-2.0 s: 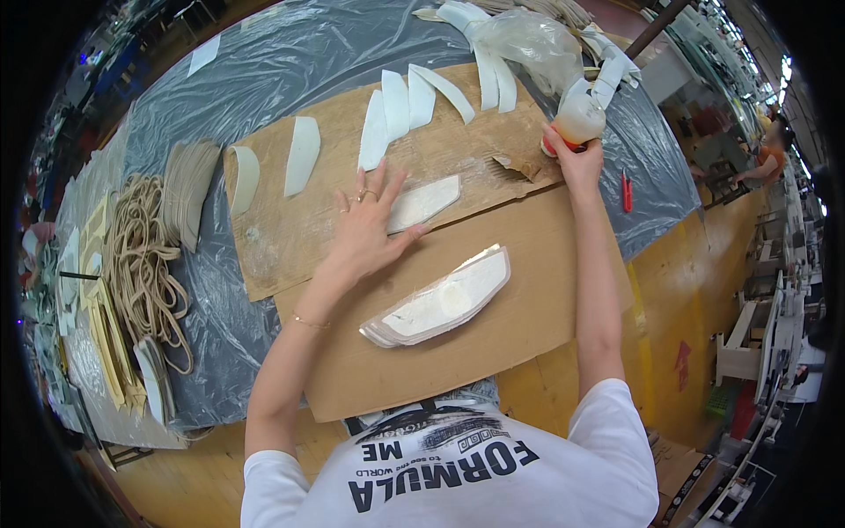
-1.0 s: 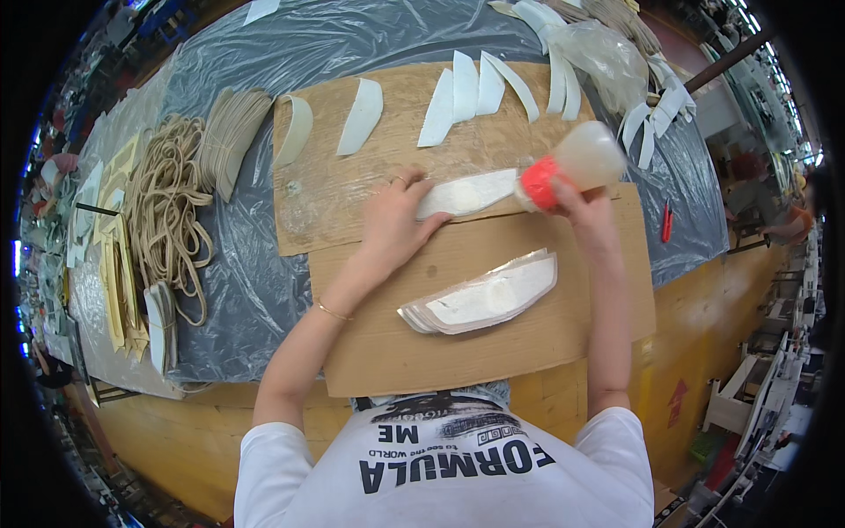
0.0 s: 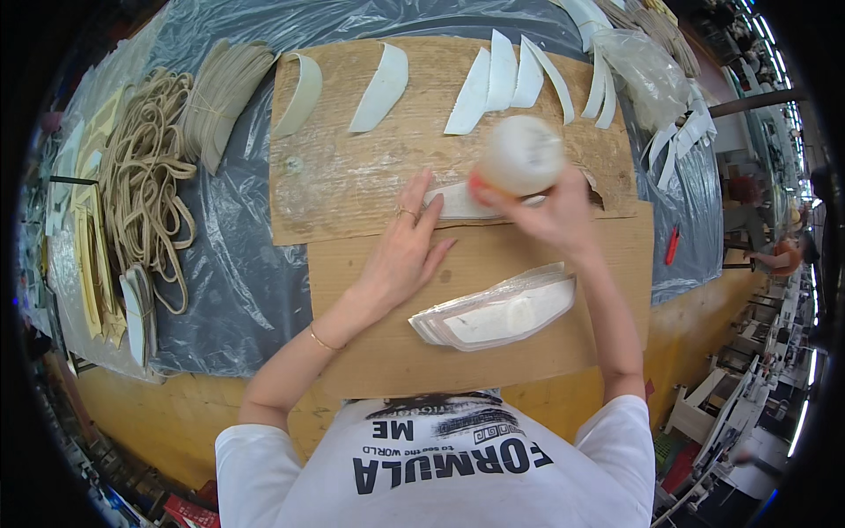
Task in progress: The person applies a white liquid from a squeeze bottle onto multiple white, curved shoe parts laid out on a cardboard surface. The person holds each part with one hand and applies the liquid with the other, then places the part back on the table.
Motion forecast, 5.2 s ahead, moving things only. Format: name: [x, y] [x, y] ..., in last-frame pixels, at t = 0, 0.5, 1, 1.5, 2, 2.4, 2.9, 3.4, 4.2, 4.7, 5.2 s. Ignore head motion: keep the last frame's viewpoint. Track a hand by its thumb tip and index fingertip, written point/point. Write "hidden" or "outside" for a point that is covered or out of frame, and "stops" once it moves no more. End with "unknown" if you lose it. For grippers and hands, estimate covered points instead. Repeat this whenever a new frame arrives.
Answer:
squeeze glue bottle with red band: [516, 162] [597, 165] [435, 185] [459, 180] [551, 162] [548, 155] [588, 198] [502, 358] [551, 352] [642, 282] [614, 261]
left hand: [451, 241]/[442, 198] [443, 245]/[434, 202] [420, 241]/[407, 204] [418, 238]/[404, 204] [416, 238]/[416, 203] [414, 238]/[418, 206] [431, 283]/[420, 237] [453, 349]/[455, 299] [439, 320]/[453, 304] stops
right hand: [487, 192]/[501, 164] [570, 170]/[585, 156] [432, 218]/[439, 177] [442, 215]/[447, 182] [517, 187]/[530, 167] [523, 178]/[540, 157] [574, 215]/[571, 195] [466, 370]/[497, 314] [521, 354]/[543, 317] [610, 274]/[639, 264] [578, 272]/[602, 255]

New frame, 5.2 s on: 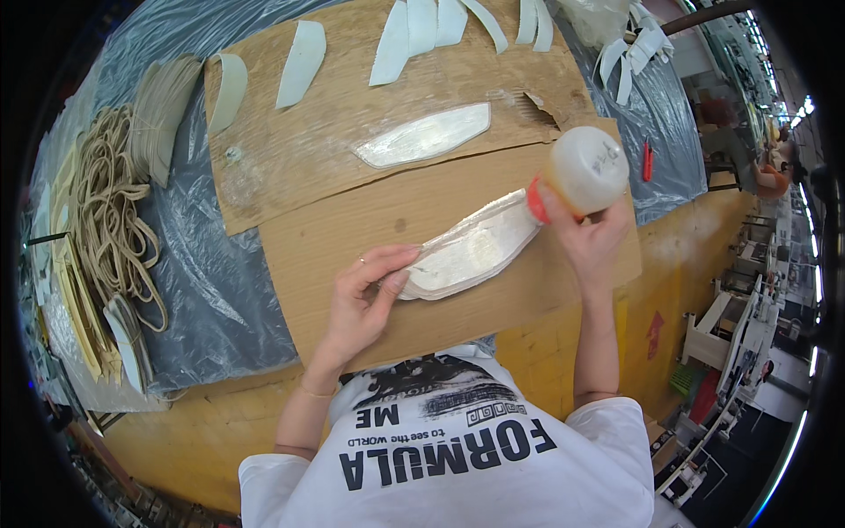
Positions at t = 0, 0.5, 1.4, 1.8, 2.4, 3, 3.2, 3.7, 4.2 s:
squeeze glue bottle with red band: [578, 176] [554, 176] [594, 192] [430, 250] [553, 258] [568, 277] [566, 299] [567, 172] [625, 213]
white curved shoe part: [473, 251] [473, 251] [473, 251] [473, 251] [473, 251] [473, 251] [473, 251] [473, 251] [489, 244]
left hand: [404, 275]/[416, 255] [400, 278]/[413, 260] [399, 283]/[401, 254] [399, 287]/[405, 264] [399, 279]/[412, 260] [395, 279]/[407, 261] [393, 279]/[406, 262] [393, 282]/[406, 271] [451, 252]/[443, 216]
right hand: [540, 194]/[564, 173] [508, 203]/[539, 181] [542, 203]/[573, 186] [404, 287]/[433, 237] [520, 274]/[553, 229] [544, 278]/[563, 243] [519, 298]/[551, 250] [526, 200]/[564, 172] [632, 219]/[624, 197]

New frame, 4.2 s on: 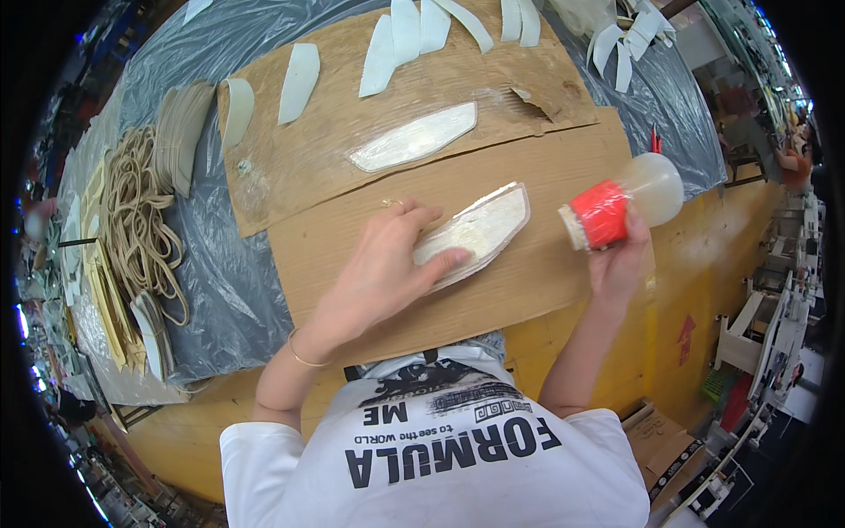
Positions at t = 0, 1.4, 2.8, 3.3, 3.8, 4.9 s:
squeeze glue bottle with red band: [625, 201] [591, 195] [458, 354] [457, 348] [467, 338] [603, 243]
white curved shoe part: [471, 238] [465, 252] [457, 233] [389, 190] [267, 201] [275, 210]
left hand: [439, 248]/[431, 214] [421, 256]/[423, 255] [399, 298]/[406, 277] [318, 231]/[321, 221] [216, 218]/[214, 212] [267, 283]/[242, 257]
right hand: [630, 206]/[624, 185] [579, 203]/[587, 181] [490, 373]/[481, 315] [487, 373]/[476, 311] [485, 363]/[474, 308] [620, 280]/[579, 210]

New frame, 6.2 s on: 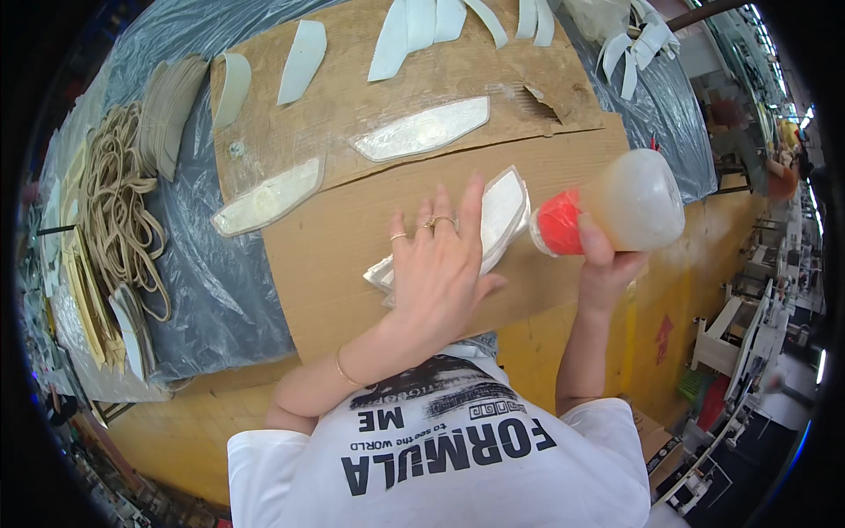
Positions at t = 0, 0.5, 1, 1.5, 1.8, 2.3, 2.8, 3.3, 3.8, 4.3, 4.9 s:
squeeze glue bottle with red band: [614, 207] [598, 213] [571, 190] [532, 203] [605, 160] [612, 166] [582, 223] [555, 269] [470, 332] [503, 276] [508, 264]
white curved shoe part: [486, 222] [477, 243] [472, 245] [472, 245] [472, 245] [472, 245] [472, 245] [472, 245] [472, 245] [438, 248] [449, 246]
left hand: [495, 274]/[470, 182] [486, 282]/[454, 191] [476, 272]/[449, 216] [475, 272]/[448, 218] [476, 273]/[450, 218] [475, 272]/[449, 218] [476, 271]/[447, 217] [398, 266]/[401, 250] [402, 261]/[409, 247] [393, 281]/[403, 237] [391, 279]/[390, 266]
right hand: [563, 219]/[611, 181] [539, 235]/[581, 193] [535, 199]/[562, 178] [501, 223]/[539, 190] [560, 172]/[590, 159] [582, 164]/[598, 160] [544, 224]/[573, 202] [486, 272]/[528, 242] [460, 308]/[464, 281] [466, 275]/[487, 239] [450, 275]/[498, 238]

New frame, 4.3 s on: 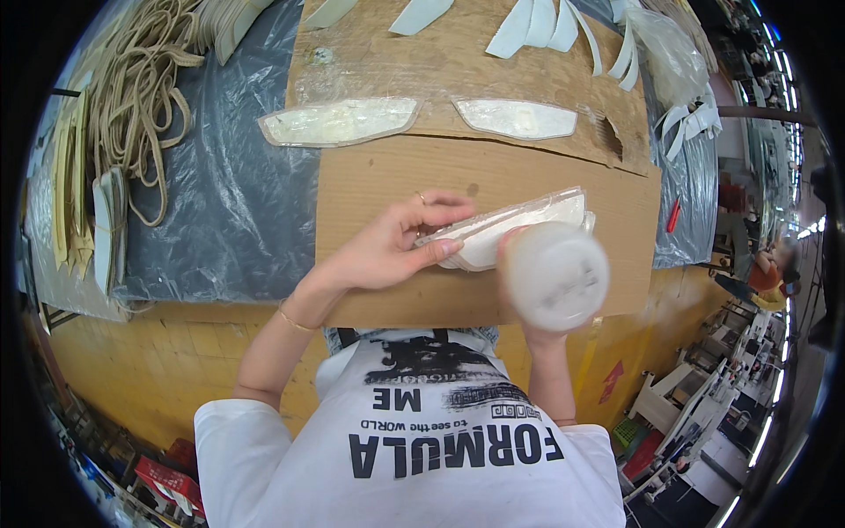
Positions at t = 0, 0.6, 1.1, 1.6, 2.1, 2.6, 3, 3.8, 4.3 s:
squeeze glue bottle with red band: [553, 275] [567, 265] [566, 263] [527, 262] [524, 255] [607, 213] [629, 214] [677, 228] [635, 240]
white curved shoe part: [502, 231] [505, 232] [504, 233] [527, 221] [542, 222] [521, 240] [517, 241] [550, 232] [557, 232]
left hand: [456, 249]/[475, 209] [444, 248]/[440, 234] [449, 245]/[426, 186] [457, 252]/[440, 215] [458, 257]/[444, 221] [457, 262]/[442, 228] [453, 260]/[438, 229] [491, 299]/[513, 208] [526, 269]/[552, 205]
right hand: [520, 264]/[546, 237] [503, 260]/[569, 239] [500, 261]/[576, 244] [499, 262]/[540, 233] [480, 269]/[528, 224] [562, 220]/[604, 201] [570, 232]/[615, 200] [686, 229]/[674, 213] [645, 245]/[630, 225]

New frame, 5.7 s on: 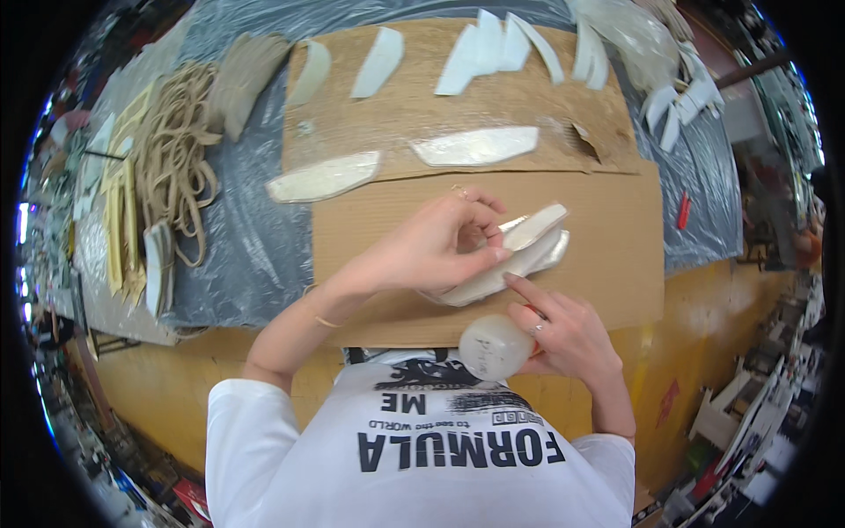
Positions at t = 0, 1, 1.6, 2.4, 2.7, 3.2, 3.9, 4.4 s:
squeeze glue bottle with red band: [496, 347] [522, 331] [624, 298] [608, 207] [655, 236] [666, 271] [668, 295] [680, 340]
white curved shoe part: [508, 238] [324, 228] [319, 221] stops
white curved shoe part: [499, 271] [499, 271] [499, 271] [506, 262] [516, 267] [472, 188] [461, 187] [461, 187]
stack of curved shoe parts: [495, 268] [495, 268] [495, 268] [495, 268] [495, 268] [495, 268] [509, 263] [553, 273]
left hand: [498, 260]/[487, 255] [306, 250]/[302, 246] [305, 260]/[284, 263] [493, 296]/[488, 244] [483, 300]/[496, 252] [463, 214]/[461, 152] [490, 300]/[503, 233] [531, 241]/[571, 274]
right hand: [515, 362]/[514, 314] [515, 368]/[524, 303] [625, 341]/[613, 260] [571, 216]/[601, 200] [646, 231]/[662, 219] [670, 276]/[671, 259] [675, 302]/[674, 281] [688, 364]/[682, 308]

